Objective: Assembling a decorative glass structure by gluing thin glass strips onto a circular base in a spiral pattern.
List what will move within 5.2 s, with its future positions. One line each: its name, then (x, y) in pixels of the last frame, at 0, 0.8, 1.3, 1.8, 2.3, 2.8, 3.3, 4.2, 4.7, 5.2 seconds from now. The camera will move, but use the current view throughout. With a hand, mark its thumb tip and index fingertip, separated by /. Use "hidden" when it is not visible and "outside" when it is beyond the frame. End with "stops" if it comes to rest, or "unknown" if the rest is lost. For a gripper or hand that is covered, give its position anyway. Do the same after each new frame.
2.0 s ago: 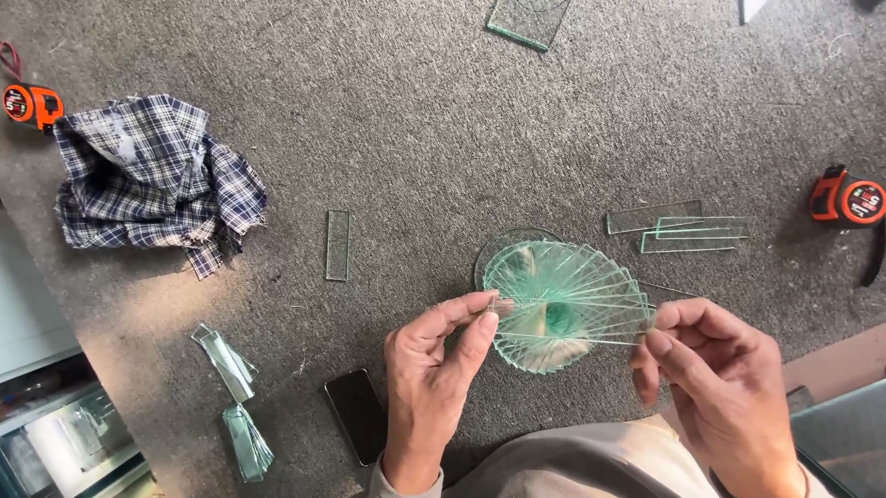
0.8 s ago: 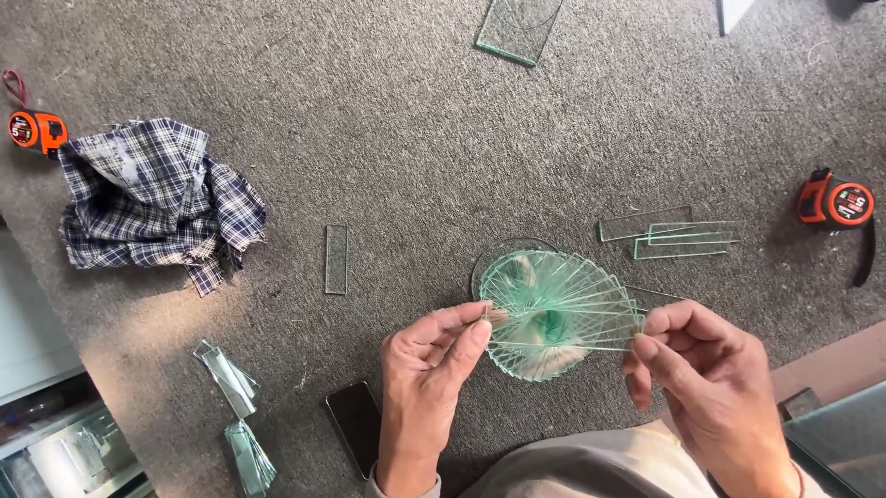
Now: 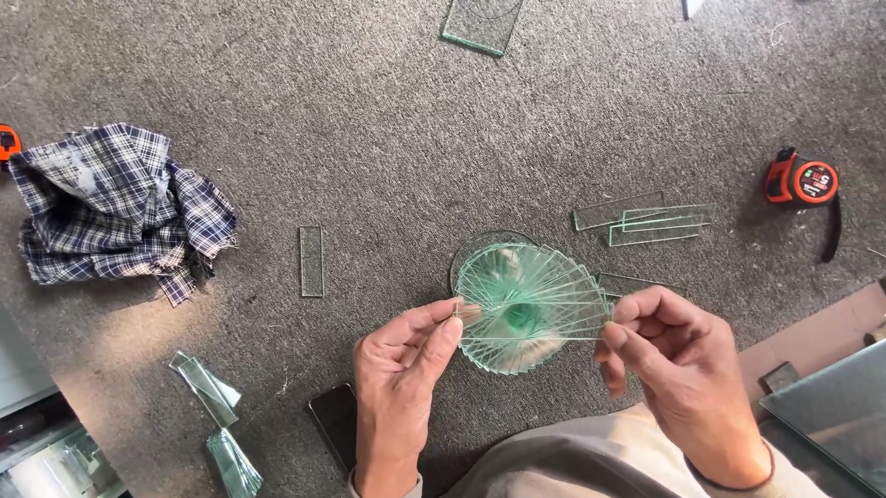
left hand: (458, 327)/(460, 301) (433, 320)/(456, 301) (436, 325)/(456, 301) (451, 333)/(458, 302) (448, 327)/(459, 302) (455, 325)/(461, 303) (456, 326)/(460, 303) (452, 326)/(458, 301) (455, 326)/(460, 303) (448, 325)/(458, 301)
right hand: (609, 332)/(614, 325) (626, 334)/(615, 324) (623, 331)/(615, 322) (615, 332)/(614, 321) (623, 323)/(611, 326) (620, 325)/(612, 327) (620, 324)/(612, 327) (634, 318)/(613, 328) (624, 322)/(612, 330) (623, 327)/(613, 326)

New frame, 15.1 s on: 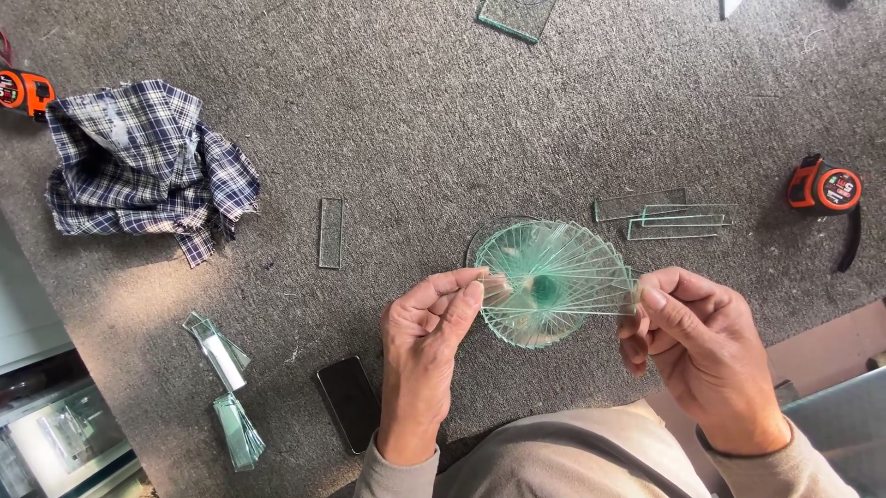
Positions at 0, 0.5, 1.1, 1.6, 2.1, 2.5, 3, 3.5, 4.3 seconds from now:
left hand: (477, 290)/(488, 272) (475, 287)/(487, 270) (480, 289)/(489, 272) (481, 290)/(490, 271) (482, 290)/(490, 271) (480, 289)/(490, 270) (475, 286)/(489, 269) (479, 286)/(489, 269) (445, 279)/(476, 260)
right hand: (648, 290)/(640, 313) (649, 291)/(638, 310) (643, 294)/(635, 307) (652, 293)/(637, 310) (642, 299)/(637, 307) (643, 300)/(637, 308) (644, 297)/(636, 308) (641, 298)/(636, 307) (670, 293)/(643, 302)

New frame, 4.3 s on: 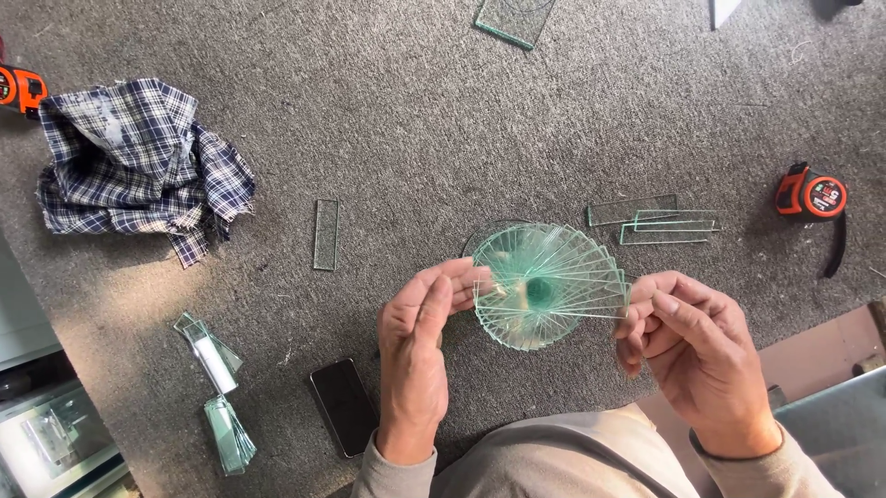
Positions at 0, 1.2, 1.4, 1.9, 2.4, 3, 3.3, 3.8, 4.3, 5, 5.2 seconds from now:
thin clear glass strip: hidden hidden hidden (647, 292) (654, 351) (646, 375) (623, 400) (589, 371) (555, 364) stops
left hand: (442, 281)/(472, 263) (399, 249)/(366, 224) (398, 251)/(368, 226) (406, 405)/(388, 380) (610, 424)/(579, 383) (621, 446)/(634, 442) (591, 445)/(603, 453) (544, 382)/(552, 395) (500, 372)/(487, 372) (474, 287)/(490, 282) (490, 285)/(496, 283)
right hand: (662, 297)/(636, 306) (643, 298)/(665, 290) (642, 301)/(662, 293) (647, 307)/(672, 304) (669, 353)/(673, 355) (703, 354)/(682, 353) (689, 374)/(689, 387) (632, 374)/(637, 389) (661, 338)/(655, 342) (623, 285)/(622, 309) (616, 283)/(616, 304)

